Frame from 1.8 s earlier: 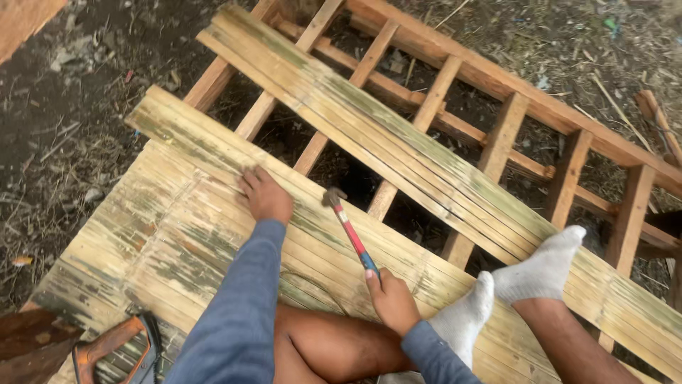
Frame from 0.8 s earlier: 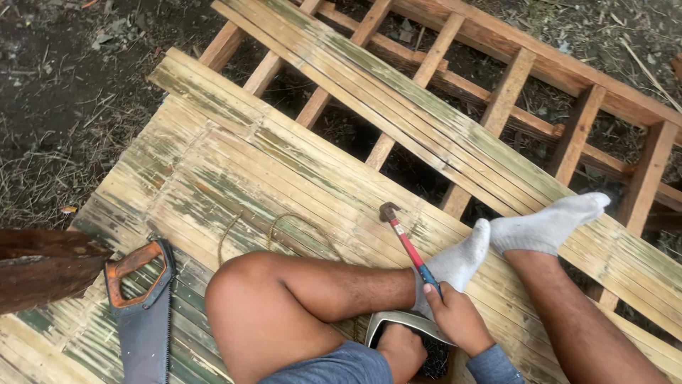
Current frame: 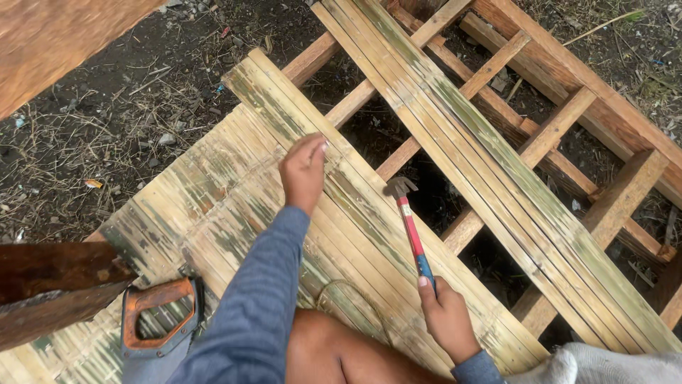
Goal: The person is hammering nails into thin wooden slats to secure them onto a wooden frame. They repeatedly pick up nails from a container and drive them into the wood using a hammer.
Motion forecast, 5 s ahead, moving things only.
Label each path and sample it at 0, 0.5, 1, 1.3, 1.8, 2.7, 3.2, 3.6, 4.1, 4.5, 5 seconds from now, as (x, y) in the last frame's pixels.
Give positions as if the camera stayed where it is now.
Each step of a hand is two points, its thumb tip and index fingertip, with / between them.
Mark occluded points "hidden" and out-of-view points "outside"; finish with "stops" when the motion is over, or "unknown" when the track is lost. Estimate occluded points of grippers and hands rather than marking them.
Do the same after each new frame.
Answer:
claw hammer with red and blue handle: (411, 228) (366, 138) (358, 137) (445, 145) (433, 163) (347, 173) (472, 363) (476, 383) (394, 262) (293, 96) (235, 91)
small dark nail: (325, 146) (325, 117) (325, 115) hidden hidden hidden hidden hidden hidden hidden hidden
small dark nail: hidden hidden hidden hidden hidden hidden hidden hidden (324, 335) (268, 147) (252, 139)
left hand: (324, 146)/(325, 137) (326, 117)/(328, 114) (325, 118)/(327, 114) (345, 136)/(308, 91) (345, 140)/(308, 94) outside/(382, 374) outside outside (317, 335)/(311, 336) (273, 154)/(267, 153) (254, 142)/(253, 136)
right hand: (422, 277)/(424, 297) (366, 185)/(362, 203) (364, 184)/(365, 208) (398, 193)/(383, 198) (389, 196)/(384, 201) (366, 210)/(369, 223) outside outside (410, 324)/(396, 340) (317, 146)/(329, 160) (286, 120)/(306, 121)

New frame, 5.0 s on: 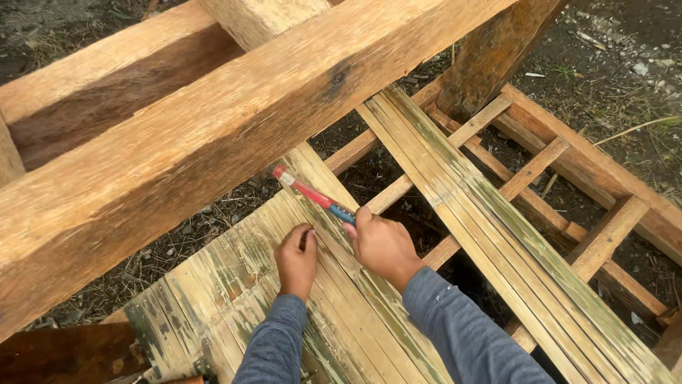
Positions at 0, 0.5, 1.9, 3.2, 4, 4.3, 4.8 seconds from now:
claw hammer with red and blue handle: (307, 191) (362, 181) (369, 182) (373, 212) outside outside outside
small dark nail: (310, 230) (321, 167) hidden hidden hidden hidden hidden
left hand: (312, 233)/(311, 227) (320, 167)/(319, 163) (313, 174)/(307, 162) (302, 174)/(302, 169) outside outside outside
right hand: (351, 221)/(368, 222) (376, 226)/(384, 242) (368, 236)/(363, 245) (355, 235)/(359, 236) outside outside outside

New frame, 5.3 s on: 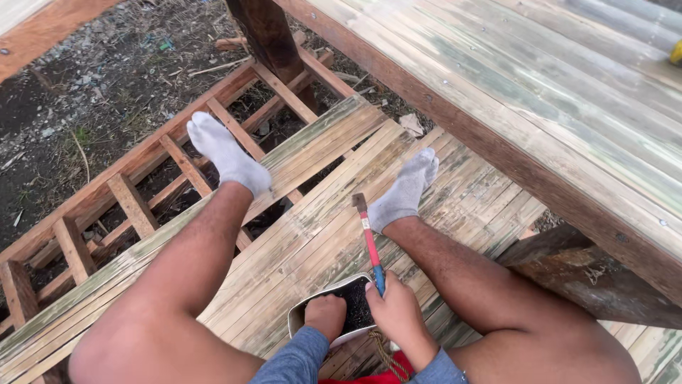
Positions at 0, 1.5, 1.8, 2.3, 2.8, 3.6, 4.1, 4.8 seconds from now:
claw hammer with red and blue handle: (370, 241) (372, 195) (363, 166) (351, 162) (368, 182) (377, 228) (373, 226) (355, 154)
left hand: (337, 314)/(337, 316) (330, 142)/(329, 137) (335, 147)/(335, 145) (335, 147)/(334, 146) (327, 154)/(325, 147) (316, 190)/(312, 185) (334, 161)/(327, 178) (331, 167)/(325, 181)
right hand: (369, 283)/(377, 283) (374, 220)/(374, 230) (363, 190)/(365, 202) (354, 186)/(359, 201) (370, 206)/(371, 223) (383, 255)/(388, 265) (380, 253)/(385, 265) (355, 179)/(361, 186)

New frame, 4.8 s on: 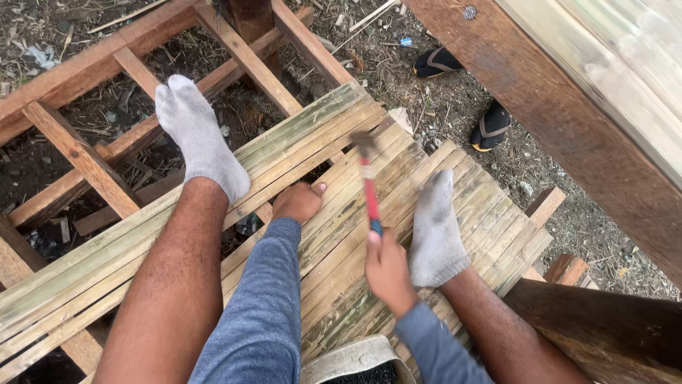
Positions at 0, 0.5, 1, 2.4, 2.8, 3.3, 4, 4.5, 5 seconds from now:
claw hammer with red and blue handle: (370, 190) (370, 192) (393, 197) (301, 268) (292, 252) (305, 267) (297, 256) (275, 252) (269, 251)
small dark nail: hidden hidden hidden hidden (236, 227) (255, 222) hidden hidden hidden
left hand: (322, 186)/(308, 198) (322, 185)/(308, 199) (323, 187)/(310, 197) outside (239, 238)/(236, 231) (255, 227)/(252, 225) (247, 236)/(241, 240) (242, 238)/(239, 245) (241, 238)/(237, 247)
right hand: (370, 231)/(372, 235) (379, 230)/(377, 241) (388, 234)/(386, 241) (314, 320)/(325, 319) (309, 295)/(324, 299) (304, 308)/(315, 314) (312, 304)/(317, 314) (295, 301)/(304, 303) (293, 306)/(299, 312)

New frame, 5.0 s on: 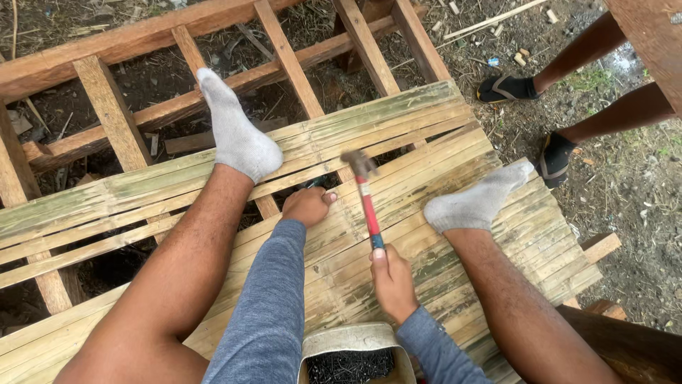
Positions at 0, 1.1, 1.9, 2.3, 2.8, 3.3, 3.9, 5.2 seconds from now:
claw hammer with red and blue handle: (368, 206) (369, 220) (325, 252) (310, 242) (307, 242) (333, 260) (399, 302) (321, 235)
small dark nail: hidden hidden hidden (259, 262) (262, 215) (265, 212) hidden hidden
left hand: (335, 192)/(324, 200) (346, 350)/(345, 350) outside (261, 271)/(262, 256) (261, 218)/(261, 215) (263, 217)/(262, 217) (248, 227)/(242, 230) (345, 359)/(344, 360)
right hand: (380, 254)/(376, 264) (378, 259)/(375, 277) (344, 293)/(347, 308) (330, 284)/(339, 295) (328, 292)/(331, 295) (331, 307)/(332, 310) (338, 311)/(333, 303) (341, 272)/(345, 287)

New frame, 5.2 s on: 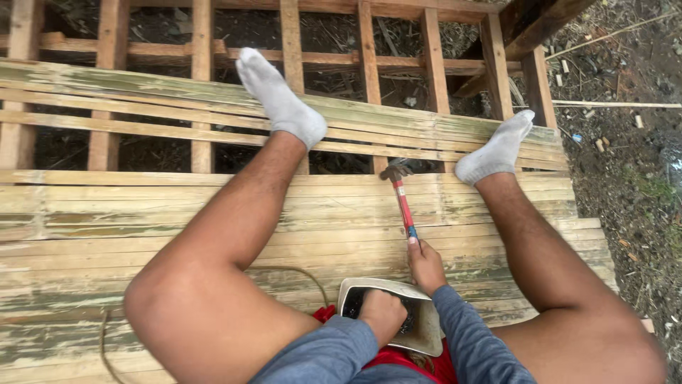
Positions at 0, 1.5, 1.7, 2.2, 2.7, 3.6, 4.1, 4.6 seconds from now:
claw hammer with red and blue handle: (404, 204) (340, 188) (366, 183) (406, 179) (462, 186) (339, 208) (297, 210) (275, 166)
left hand: (392, 315)/(389, 317) (300, 171)/(299, 167) (297, 169)/(294, 160) (283, 166)/(280, 171) (285, 173)/(283, 165) (355, 294)/(355, 291) (345, 305)/(342, 303) (253, 202)/(251, 189)
right hand: (412, 240)/(409, 255) (360, 220)/(369, 230) (381, 224)/(379, 234) (400, 219)/(384, 225) (414, 213)/(397, 212) (364, 234)/(370, 240) (331, 229)/(338, 246) (302, 193)/(315, 208)

